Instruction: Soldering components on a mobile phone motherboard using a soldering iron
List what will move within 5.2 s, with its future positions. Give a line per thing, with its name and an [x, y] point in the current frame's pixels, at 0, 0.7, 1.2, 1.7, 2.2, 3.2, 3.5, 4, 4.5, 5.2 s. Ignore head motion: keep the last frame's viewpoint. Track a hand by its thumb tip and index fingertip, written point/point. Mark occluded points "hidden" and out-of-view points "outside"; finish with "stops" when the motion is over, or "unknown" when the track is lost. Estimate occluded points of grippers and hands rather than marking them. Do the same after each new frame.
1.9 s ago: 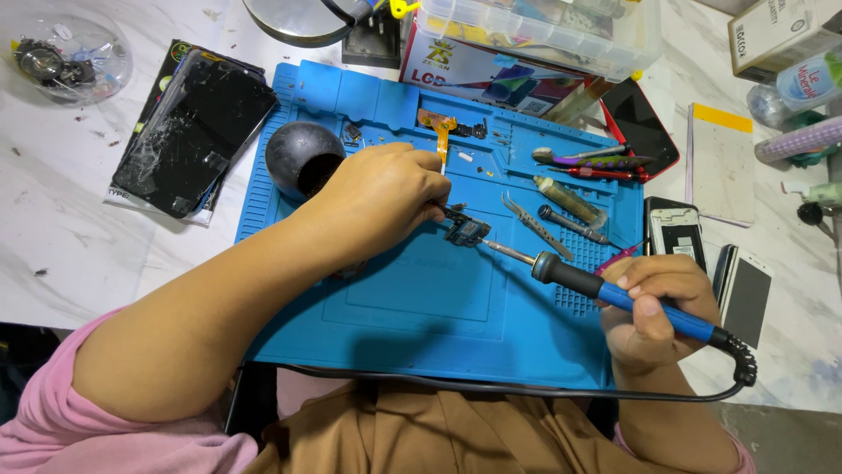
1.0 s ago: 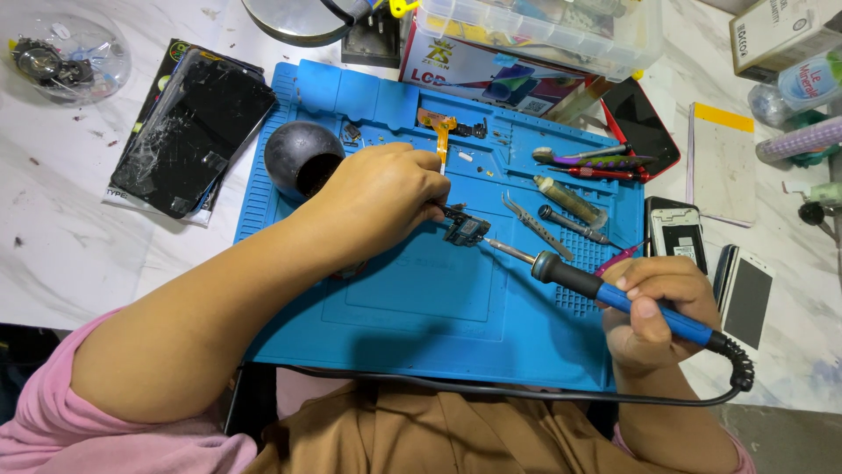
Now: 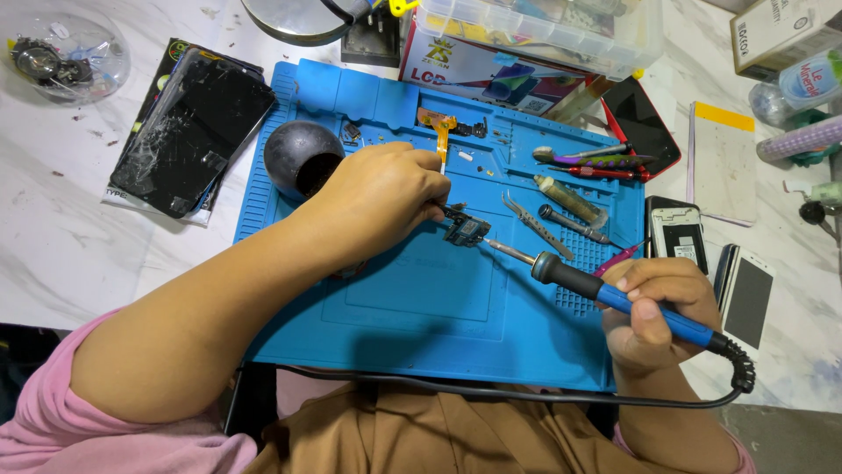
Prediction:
blue and black soldering iron: [600, 291] [597, 289] [602, 284] [604, 291] [594, 287] [582, 285] stops
right hand: [642, 299]/[634, 294] [640, 298]/[632, 289] [643, 291]/[634, 286] [647, 296]/[637, 292] [633, 292]/[629, 289] [619, 288]/[614, 286] stops

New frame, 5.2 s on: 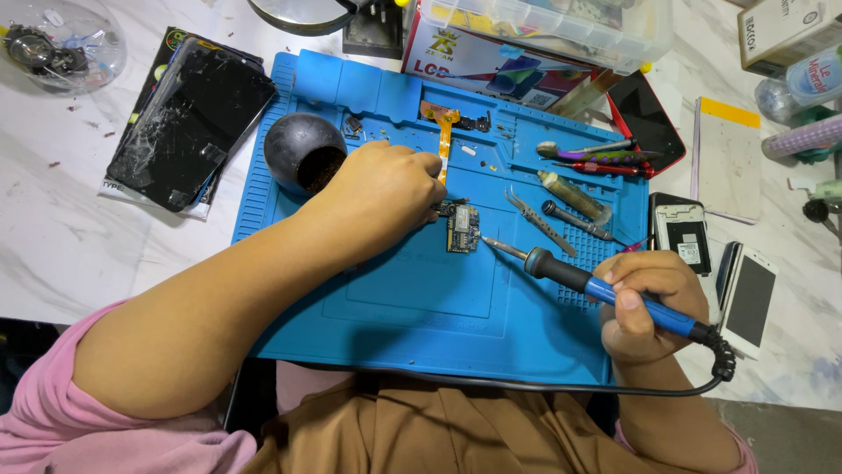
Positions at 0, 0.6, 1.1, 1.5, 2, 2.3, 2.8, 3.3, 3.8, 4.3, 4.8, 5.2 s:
blue and black soldering iron: [587, 284] [584, 287] [579, 287] [577, 290] [580, 294] [578, 290] [580, 290] [581, 290] [586, 291] [604, 290] [602, 302] [571, 318]
phone motherboard: [462, 224] [460, 224] [460, 225] [460, 225] [461, 225] [460, 225] [461, 225] [462, 226] [465, 227] [468, 231] [467, 258] [466, 258]
left hand: [425, 211]/[421, 205] [426, 210]/[421, 204] [424, 210]/[420, 203] [426, 213]/[420, 205] [427, 213]/[419, 205] [421, 210]/[419, 204] [422, 209]/[419, 204] [424, 214]/[420, 206] [429, 224]/[422, 205] [458, 240]/[448, 210] [442, 287]/[422, 259] [450, 269]/[431, 256]
right hand: [624, 287]/[623, 285] [623, 291]/[620, 288] [615, 290]/[611, 290] [613, 295]/[607, 297] [617, 299]/[612, 299] [615, 295]/[610, 296] [616, 295]/[611, 296] [619, 292]/[613, 293] [624, 294]/[617, 294] [641, 306]/[639, 300] [639, 327]/[631, 318] [590, 348]/[590, 339]

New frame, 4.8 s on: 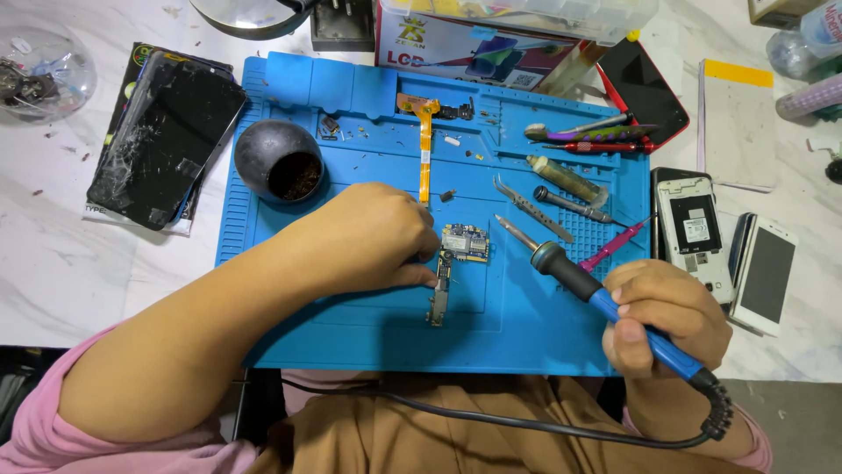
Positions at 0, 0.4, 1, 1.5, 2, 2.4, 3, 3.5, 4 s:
blue and black soldering iron: [595, 295] [562, 313] [553, 316] [549, 316] [553, 315] [555, 316] [553, 315] [546, 317] [545, 320]
left hand: [433, 287]/[412, 259] [440, 268]/[420, 255] [434, 258]/[416, 256] [433, 265]/[419, 255] [434, 261]/[416, 256] [438, 267]/[422, 265] [412, 294]/[394, 303] [421, 300]/[399, 303] [421, 302]/[411, 304]
right hand: [633, 320]/[627, 310] [583, 344]/[583, 334] [571, 344]/[574, 336] [566, 345]/[569, 334] [571, 346]/[575, 333] [573, 344]/[574, 333] [570, 344]/[573, 334] [560, 349]/[565, 339] [561, 351]/[566, 346]

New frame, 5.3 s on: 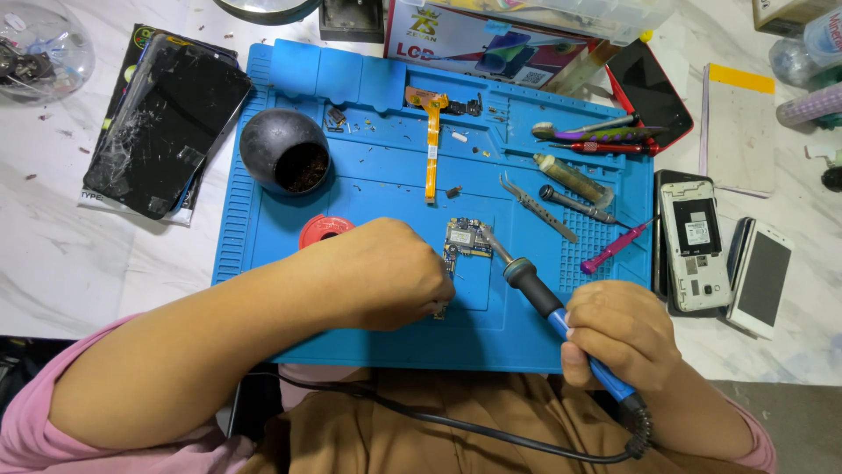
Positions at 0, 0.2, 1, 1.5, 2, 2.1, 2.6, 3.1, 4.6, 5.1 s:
blue and black soldering iron: [554, 312] [551, 311] [570, 299] [586, 303] [571, 283] [572, 284] [572, 288] [570, 305] [514, 289] [526, 288]
black round soldering tip cleaner: [284, 153] [284, 153] [284, 153] [284, 153] [297, 153] [297, 150] [290, 154] [366, 176] [419, 216] [415, 214]
left hand: [428, 297]/[412, 300] [432, 302]/[414, 298] [426, 263]/[407, 249] [422, 250]/[410, 239] [332, 211]/[338, 117] [322, 203]/[333, 115] [265, 205]/[313, 114] [349, 222]/[398, 143] [400, 259]/[452, 186] [394, 252]/[435, 179]
right hand: [568, 344]/[572, 334] [562, 340]/[568, 331] [569, 323]/[580, 316] [592, 334]/[599, 330] [572, 318]/[584, 309] [573, 320]/[584, 309] [574, 321]/[586, 313] [580, 344]/[590, 325] [524, 315]/[530, 301] [535, 317]/[544, 299]

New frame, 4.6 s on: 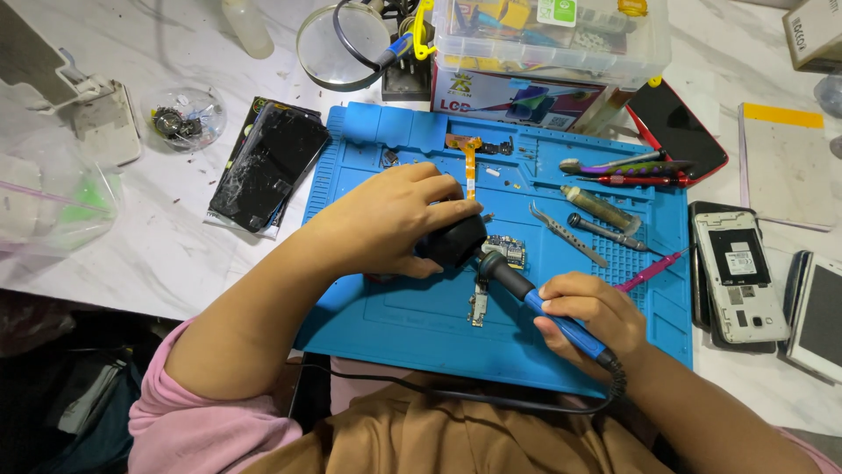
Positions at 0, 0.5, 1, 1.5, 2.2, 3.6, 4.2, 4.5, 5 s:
blue and black soldering iron: [531, 298] [544, 299] [595, 313] [580, 311] [576, 315] [569, 313] [574, 317] [573, 320] [573, 328]
black round soldering tip cleaner: [450, 234] [447, 232] [396, 183] [368, 189] [361, 194] stops
left hand: [435, 272]/[478, 209] [429, 266]/[464, 203] [391, 225]/[401, 160] [362, 234]/[364, 163] [446, 258]/[438, 235] [462, 262]/[468, 263] [458, 247]/[461, 248] [451, 244]/[455, 245] [460, 244]/[457, 247]
right hand: [540, 321]/[546, 308] [553, 326]/[561, 309] [620, 345]/[621, 328] [592, 333]/[596, 327] [587, 335]/[590, 328] [576, 334]/[581, 331] [585, 337]/[588, 331] [583, 344]/[588, 337] [583, 350]/[585, 347]

